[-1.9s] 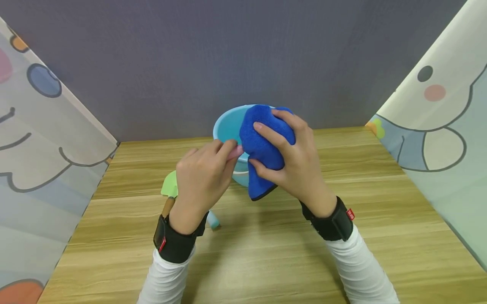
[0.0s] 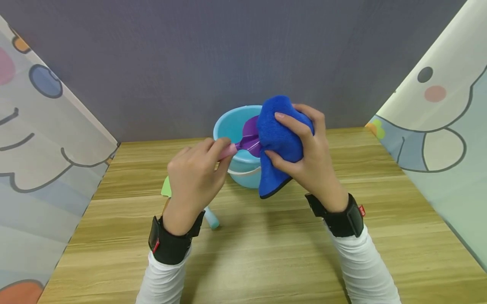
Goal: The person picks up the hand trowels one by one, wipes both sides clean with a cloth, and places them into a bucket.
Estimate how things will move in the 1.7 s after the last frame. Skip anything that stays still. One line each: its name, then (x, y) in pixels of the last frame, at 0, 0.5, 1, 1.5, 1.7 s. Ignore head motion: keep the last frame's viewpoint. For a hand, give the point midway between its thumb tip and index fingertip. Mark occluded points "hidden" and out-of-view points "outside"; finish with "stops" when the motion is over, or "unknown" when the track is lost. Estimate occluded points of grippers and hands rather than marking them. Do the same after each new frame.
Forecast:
dark blue cloth: (280, 138) (284, 135) (289, 132) (293, 130) (302, 125)
right hand: (273, 135) (279, 132) (285, 127) (289, 123) (300, 117)

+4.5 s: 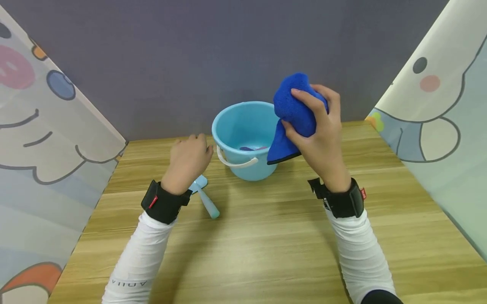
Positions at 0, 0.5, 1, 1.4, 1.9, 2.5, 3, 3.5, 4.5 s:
dark blue cloth: (294, 113) (290, 116) (286, 117) (282, 119) (279, 121) (272, 124) (258, 123) (239, 131) (234, 132)
light blue trowel: (201, 193) (202, 187) (200, 187) (196, 174) (179, 149) (184, 114) (223, 114) (222, 140) (211, 145)
left hand: (202, 151) (198, 201) (197, 204) (191, 189) (174, 166) (174, 133) (211, 135) (224, 148) (214, 150)
right hand: (291, 104) (287, 110) (283, 111) (279, 113) (275, 115) (268, 120) (255, 120) (235, 130) (221, 146)

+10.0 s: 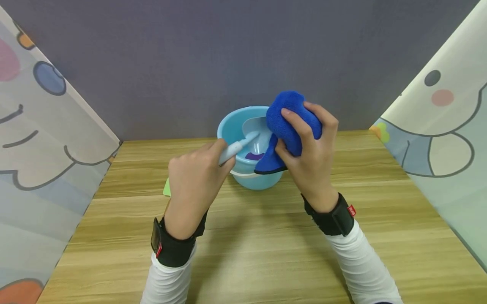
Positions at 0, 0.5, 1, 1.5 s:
dark blue cloth: (288, 127) (296, 124) (309, 117) (313, 116)
light blue trowel: (246, 141) (245, 139) (237, 133) (234, 130)
left hand: (217, 158) (219, 156) (220, 151) (219, 143)
right hand: (284, 123) (291, 119) (307, 110) (310, 108)

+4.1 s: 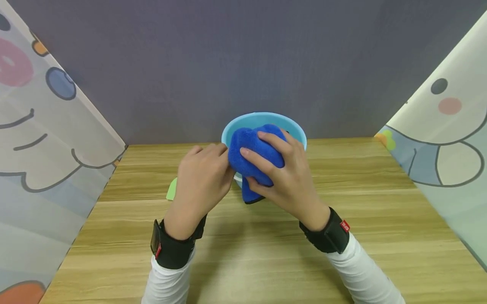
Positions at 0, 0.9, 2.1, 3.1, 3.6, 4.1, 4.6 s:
dark blue cloth: (255, 155) (258, 156) (265, 153) (273, 153) (279, 150) (281, 149) (287, 144)
light blue trowel: hidden hidden (239, 157) (248, 154) stops
left hand: (225, 160) (227, 161) (237, 156) (237, 156) (236, 155) stops
right hand: (245, 167) (248, 164) (257, 157) (268, 153) (274, 147) (276, 147) (283, 142)

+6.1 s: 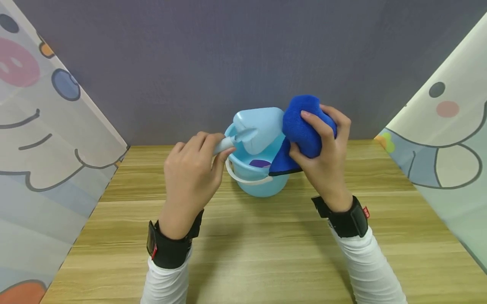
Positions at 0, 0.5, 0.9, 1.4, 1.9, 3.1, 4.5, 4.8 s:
dark blue cloth: (303, 132) (302, 132) (302, 132) (288, 147) (261, 154) (263, 152) (270, 146) (275, 143)
light blue trowel: (242, 137) (238, 133) (239, 135) (244, 141) (255, 150) (257, 148) (246, 152) (250, 148)
left hand: (226, 143) (224, 143) (227, 144) (232, 151) (233, 161) (237, 165) (243, 159) (243, 159)

